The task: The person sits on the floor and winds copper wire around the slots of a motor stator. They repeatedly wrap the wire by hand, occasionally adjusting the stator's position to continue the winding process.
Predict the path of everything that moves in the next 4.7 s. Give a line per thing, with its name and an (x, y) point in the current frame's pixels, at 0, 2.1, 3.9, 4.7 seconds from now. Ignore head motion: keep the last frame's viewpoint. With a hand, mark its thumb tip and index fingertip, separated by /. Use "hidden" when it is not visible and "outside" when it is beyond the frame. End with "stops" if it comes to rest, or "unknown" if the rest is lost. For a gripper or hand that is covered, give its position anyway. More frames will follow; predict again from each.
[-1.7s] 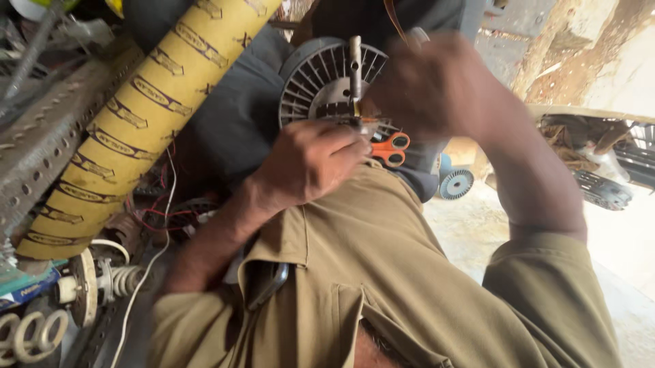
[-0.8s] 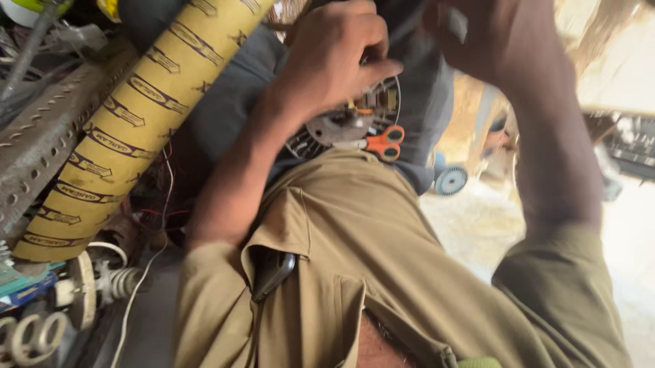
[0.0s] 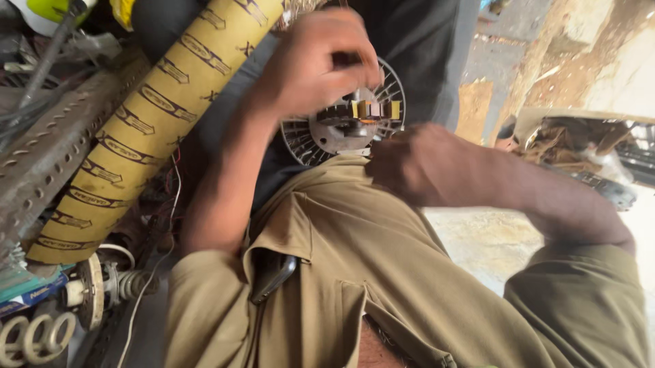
motor stator with steel shaft: (360, 110) (360, 110) (371, 136) (354, 117)
left hand: (377, 89)/(375, 80) (376, 68)/(352, 67) (363, 145)/(368, 120) (252, 151)/(261, 137)
right hand: (420, 165)/(427, 160) (446, 43)/(450, 45) unknown

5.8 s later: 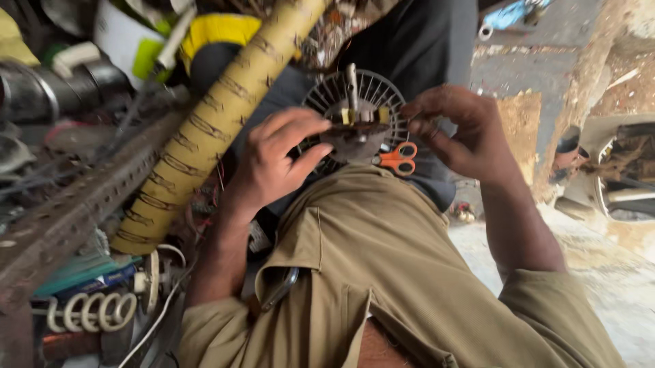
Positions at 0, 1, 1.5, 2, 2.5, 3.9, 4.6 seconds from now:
motor stator with steel shaft: (356, 119) (366, 121) (366, 121) (366, 121) (366, 121) (363, 130) (367, 127)
thin copper wire: (394, 114) (378, 138) (372, 129) (394, 66) (380, 133) (394, 56) (374, 134)
left hand: (323, 153)/(318, 129) (382, 90)/(372, 88) (363, 149)/(356, 142) (375, 133)/(378, 124) (379, 103)/(381, 99) (364, 151)/(362, 146) (364, 144)/(357, 142)
right hand: (411, 128)/(407, 115) (405, 93)/(401, 85) (382, 96)/(377, 88) (396, 151)/(384, 143) (411, 168)/(402, 162) (394, 129)/(392, 125) (387, 106)/(385, 100)

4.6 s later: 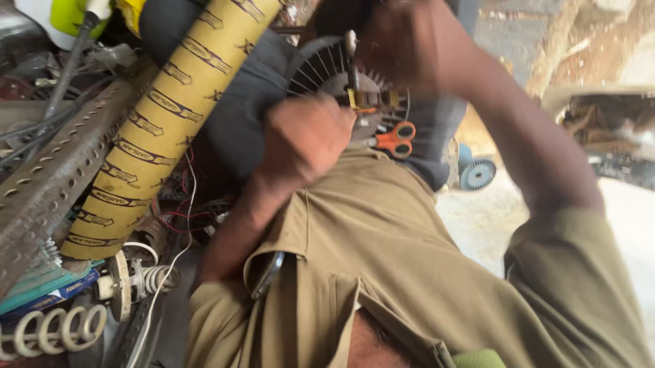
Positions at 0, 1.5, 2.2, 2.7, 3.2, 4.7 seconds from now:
thin copper wire: (366, 110) (371, 115) (372, 108) (371, 106) (363, 97) (373, 109)
left hand: (357, 122)/(350, 120) (397, 75)/(385, 58) (363, 119)/(356, 120) (378, 66)/(375, 59) (390, 55)/(377, 44) (373, 88)/(377, 81)
right hand: (379, 80)/(377, 73) (402, 90)/(402, 83) (383, 81)/(380, 69) (400, 144)/(391, 137) (398, 47)/(400, 41) (380, 136)/(375, 131)

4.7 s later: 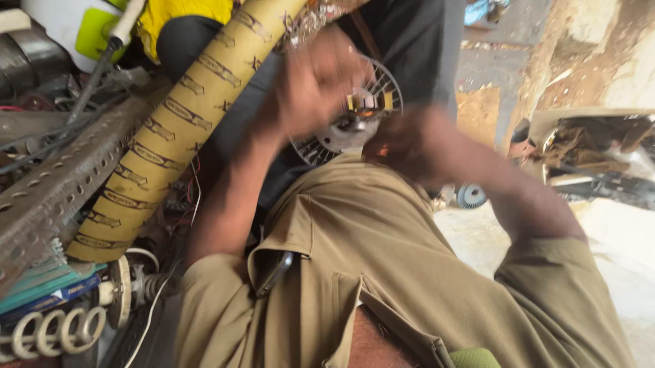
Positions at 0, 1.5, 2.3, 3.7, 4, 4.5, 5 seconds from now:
motor stator with steel shaft: (358, 104) (358, 104) (358, 104) (358, 104) (351, 89) stops
thin copper wire: (366, 113) (356, 103) (366, 33) outside (359, 102) stops
left hand: (365, 94)/(369, 87) (365, 62)/(353, 56) (369, 104)/(361, 95) (322, 95)/(314, 84) (344, 102)/(340, 88) (350, 107)/(348, 96) (342, 108)/(341, 87)
right hand: (374, 140)/(369, 135) (395, 56)/(396, 49) (376, 115)/(369, 109) (376, 42)/(380, 24) (435, 59)/(445, 33) (390, 98)/(395, 78) (372, 78)/(361, 55)

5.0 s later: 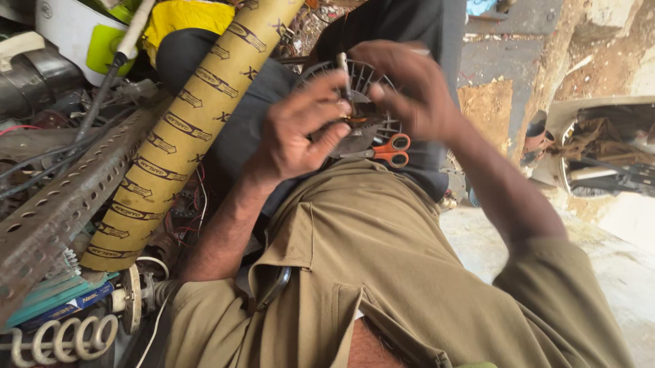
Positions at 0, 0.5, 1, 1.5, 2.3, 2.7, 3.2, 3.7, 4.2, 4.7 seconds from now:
thin copper wire: (357, 120) (363, 116) (367, 112) (380, 28) (357, 119) (376, 28) (366, 39) (365, 114) (357, 125) (362, 120)
left hand: (342, 123)/(341, 103) (376, 76)/(362, 67) (365, 104)/(355, 100) (355, 135)/(348, 138) (372, 79)/(358, 78) (344, 128)/(334, 135) (368, 107)/(367, 97) (374, 80)/(374, 70) (385, 82)/(373, 67) (320, 96)/(316, 93)
right hand: (371, 92)/(361, 70) (396, 82)/(399, 76) (379, 47)/(377, 42) (379, 102)/(369, 94) (387, 55)/(388, 52) (381, 100)/(371, 97) (402, 144)/(389, 133) (394, 152)/(391, 149) (392, 116)/(391, 113) (463, 116)/(460, 107)

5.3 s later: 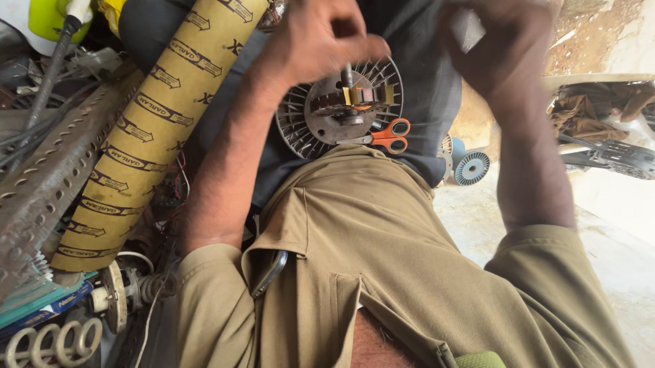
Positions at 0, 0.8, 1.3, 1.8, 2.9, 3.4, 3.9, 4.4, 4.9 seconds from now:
motor stator with steel shaft: (352, 98) (352, 98) (352, 98) (352, 98) (352, 98) (352, 98) (371, 101) (363, 86) (363, 82)
thin copper wire: (362, 107) (374, 16) (376, 102) (380, 7) (366, 122) outside hidden hidden hidden
left hand: (370, 53)/(351, 47) (359, 136)/(365, 129) (369, 83)/(366, 76) (396, 62)/(387, 46) (387, 85)/(375, 74) (346, 114)/(339, 105) (363, 102)/(368, 94) (356, 88)/(359, 83) (363, 97)/(367, 89)
right hand: (439, 29)/(436, 25) (373, 98)/(366, 88) (386, 145)/(379, 136) (404, 112)/(404, 105) (404, 77)/(404, 70) (386, 46)/(383, 32) (385, 106)/(397, 93) (377, 92)/(385, 78) (380, 100)/(380, 82)

